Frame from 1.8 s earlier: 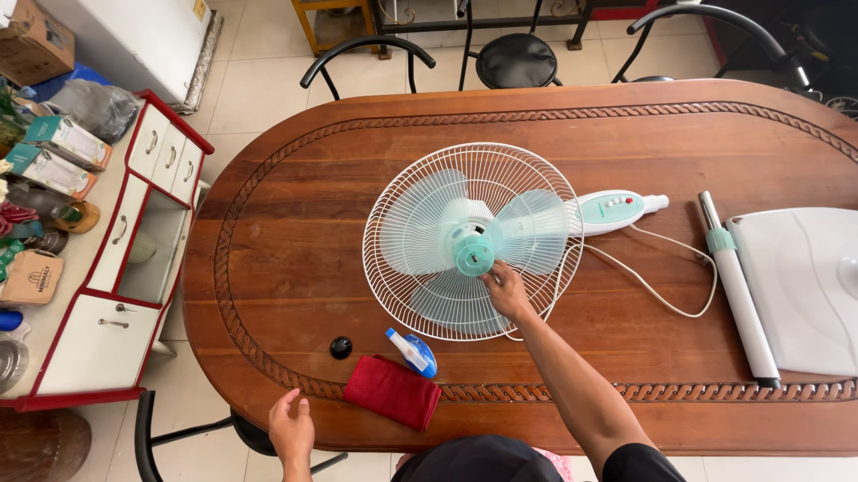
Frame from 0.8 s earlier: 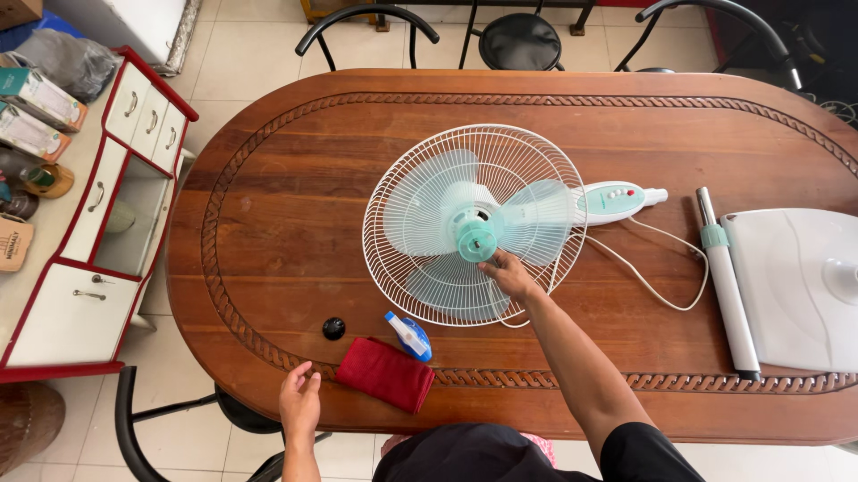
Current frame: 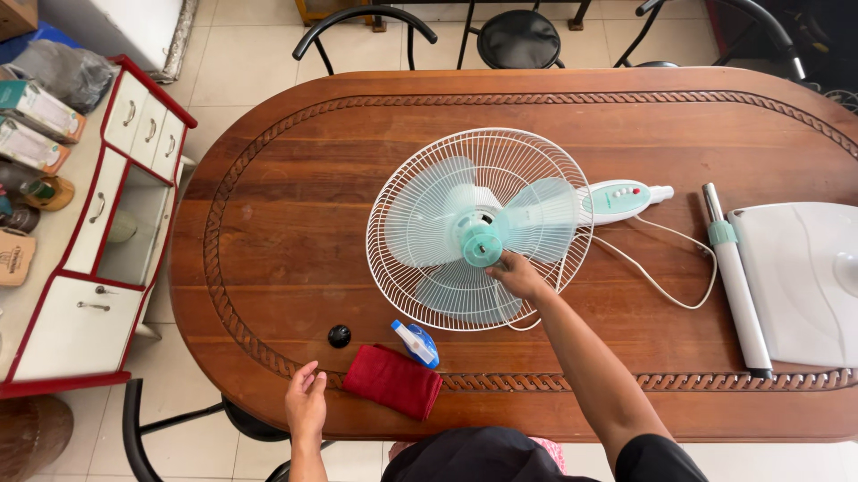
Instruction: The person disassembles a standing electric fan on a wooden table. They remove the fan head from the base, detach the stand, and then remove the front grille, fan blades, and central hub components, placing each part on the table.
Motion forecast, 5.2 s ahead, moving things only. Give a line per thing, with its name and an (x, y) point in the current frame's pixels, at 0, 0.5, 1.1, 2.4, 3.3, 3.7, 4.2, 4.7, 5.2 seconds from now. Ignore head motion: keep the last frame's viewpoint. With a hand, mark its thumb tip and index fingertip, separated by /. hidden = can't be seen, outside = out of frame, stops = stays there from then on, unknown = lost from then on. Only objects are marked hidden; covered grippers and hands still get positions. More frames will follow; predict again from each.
translucent green fan blade: (481, 245) (483, 245) (484, 246) (560, 302) (630, 338) (656, 366) (470, 286) (234, 252) (300, 235)
left hand: (322, 374)/(317, 364) (352, 300)/(345, 288) (395, 273)/(385, 246) (403, 280)/(404, 271) (507, 421)/(506, 395) (594, 432)/(592, 407) (367, 414)/(337, 394) (207, 381)/(167, 376) (266, 301)/(244, 290)
right hand: (486, 271)/(485, 259) (473, 264)/(499, 226) (471, 272)/(483, 230) (544, 317)/(568, 279) (611, 349)/(645, 321) (626, 379)/(651, 337) (621, 366)/(633, 331) (551, 362)/(567, 338) (540, 381)/(559, 366)

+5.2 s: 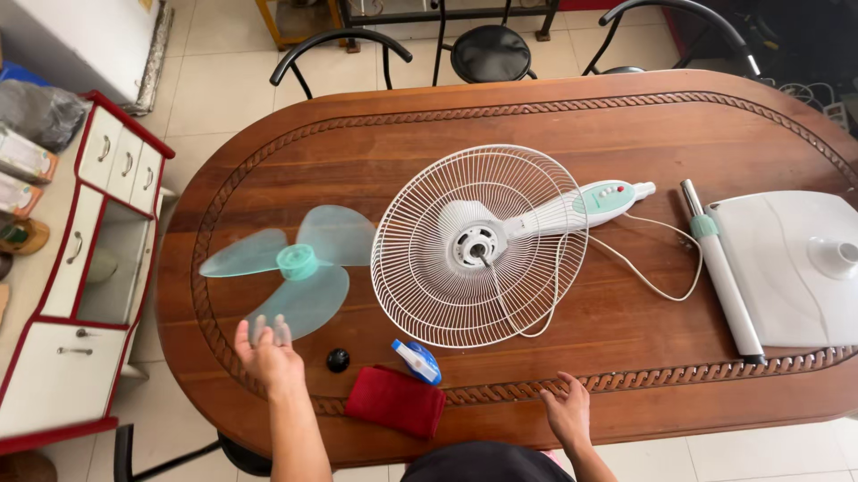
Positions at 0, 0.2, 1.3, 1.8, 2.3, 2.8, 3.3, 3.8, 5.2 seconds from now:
translucent green fan blade: (296, 262) (320, 249) (331, 233) stops
white fan head with rear grille: (477, 245) (477, 245) (477, 245) (480, 250) (477, 243) (519, 240) (558, 243) (612, 291) (608, 296)
white grille locking nut: (477, 249) (477, 249) (477, 249) (477, 249) (477, 249) (477, 249) (477, 249) (477, 249) (579, 297)
left hand: (265, 332)/(243, 323) (295, 312)/(274, 302) (295, 324)/(279, 312) (436, 298)/(403, 268) (403, 263)/(357, 247) (447, 256)/(426, 233) (478, 283)/(455, 262) (529, 342)/(515, 325) (531, 348)/(517, 328)
right hand: (543, 389)/(560, 372) (541, 385)/(556, 371) (558, 378)/(561, 366) (549, 306)/(559, 288) (557, 282)/(557, 284) (585, 249)/(584, 250) (621, 244)/(618, 246) (661, 275)/(658, 277) (598, 315)/(604, 279)

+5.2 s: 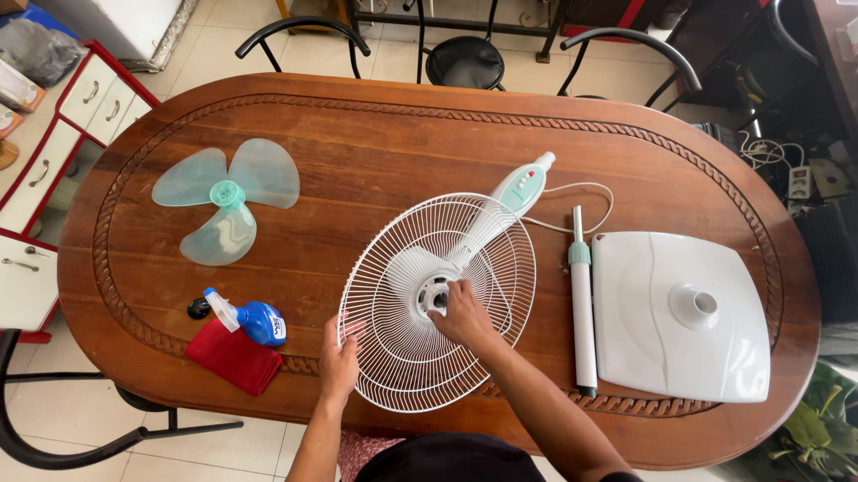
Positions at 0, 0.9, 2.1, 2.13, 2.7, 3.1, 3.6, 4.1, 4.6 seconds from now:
left hand: (351, 332)/(347, 311) (368, 343)/(364, 312) (370, 350)/(368, 310) stops
right hand: (429, 314)/(453, 283) (428, 301)/(458, 280) (430, 289)/(457, 288) (430, 289)/(457, 287) (432, 296)/(456, 286) (430, 300)/(458, 285) (428, 307)/(456, 290) (434, 315)/(452, 291) (443, 318)/(451, 290)

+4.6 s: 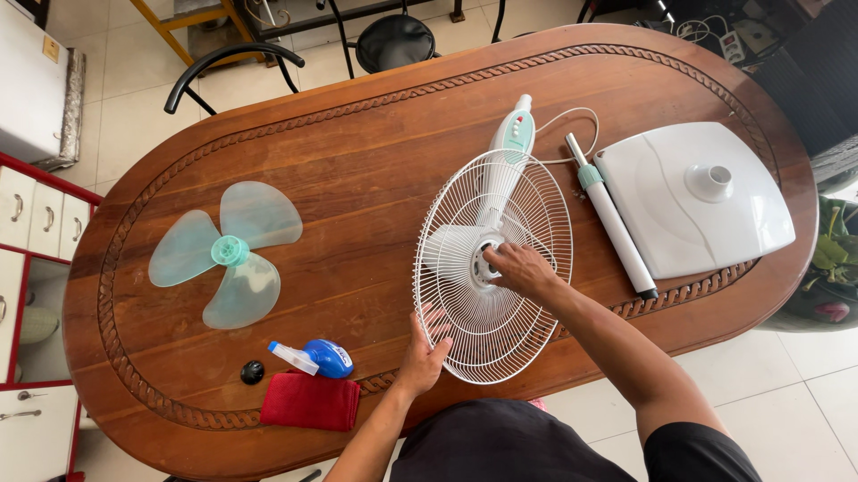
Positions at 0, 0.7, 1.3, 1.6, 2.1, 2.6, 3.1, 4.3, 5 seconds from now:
white fan head with rear grille: (489, 262) (491, 266) (515, 264) (521, 268) (522, 267) (521, 270) (521, 268) (524, 283) (527, 276)
white grille locking nut: (492, 262) (491, 266) (519, 263) (524, 268) (523, 267) (523, 269) (514, 269) (518, 282) (528, 275)
left hand: (446, 339)/(429, 302) (443, 340)/(426, 305) (489, 359)/(460, 321) (500, 364)/(469, 329) (497, 362)/(469, 329) (494, 360)/(467, 330) (494, 357)/(468, 332) (497, 362)/(469, 320) (497, 354)/(465, 300)
right hand: (492, 282)/(489, 255) (490, 286)/(488, 257) (515, 280)/(517, 250) (514, 275)/(527, 251) (518, 285)/(522, 258) (519, 285)/(521, 257) (510, 271)/(520, 260) (524, 293)/(517, 261) (520, 272)/(536, 263)

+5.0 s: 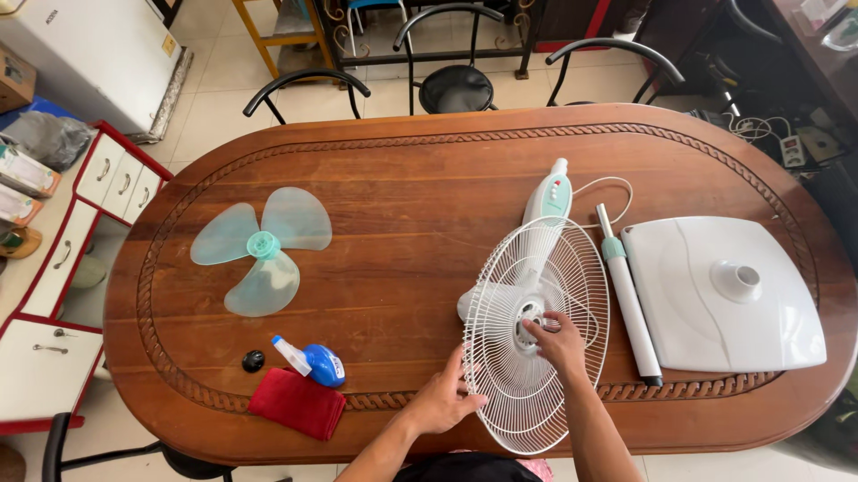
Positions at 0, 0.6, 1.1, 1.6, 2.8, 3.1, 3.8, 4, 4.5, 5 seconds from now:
left hand: (485, 398)/(465, 337) (487, 402)/(471, 340) (484, 403)/(475, 344) (479, 390)/(465, 349) (482, 398)/(469, 352) (484, 401)/(470, 354) (482, 398)/(464, 353) (485, 399)/(466, 352) (483, 401)/(462, 356) (481, 401)/(459, 355)
right hand: (526, 321)/(544, 315) (529, 343)/(535, 311) (534, 319)/(556, 319) (521, 330)/(536, 309) (523, 322)/(537, 304) (518, 323)/(540, 305) (530, 338)/(528, 316) (525, 338)/(532, 309) (520, 324)/(542, 310) (526, 334)/(535, 306)

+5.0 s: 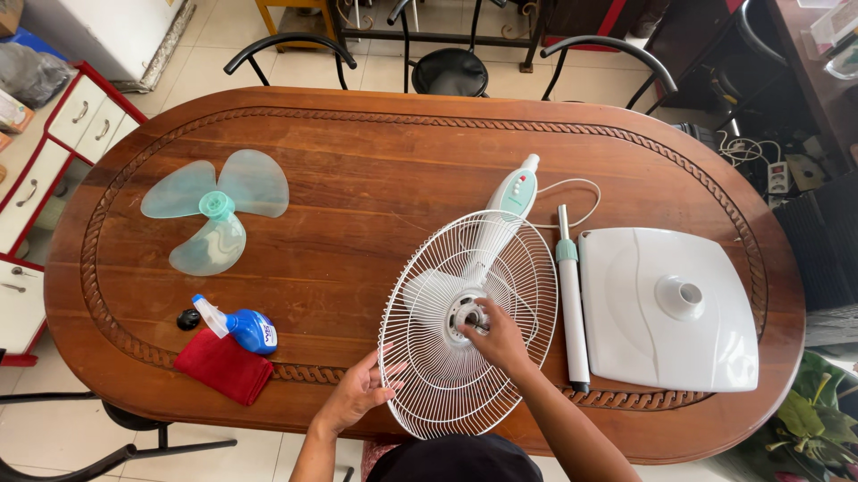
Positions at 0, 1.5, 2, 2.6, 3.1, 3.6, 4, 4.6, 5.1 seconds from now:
right hand: (461, 329)/(477, 303) (459, 327)/(478, 308) (456, 327)/(482, 309) (467, 338)/(465, 309) (460, 309)/(484, 310) (458, 332)/(476, 307) (458, 326)/(477, 304) (458, 321)/(483, 310) (463, 339)/(471, 303)

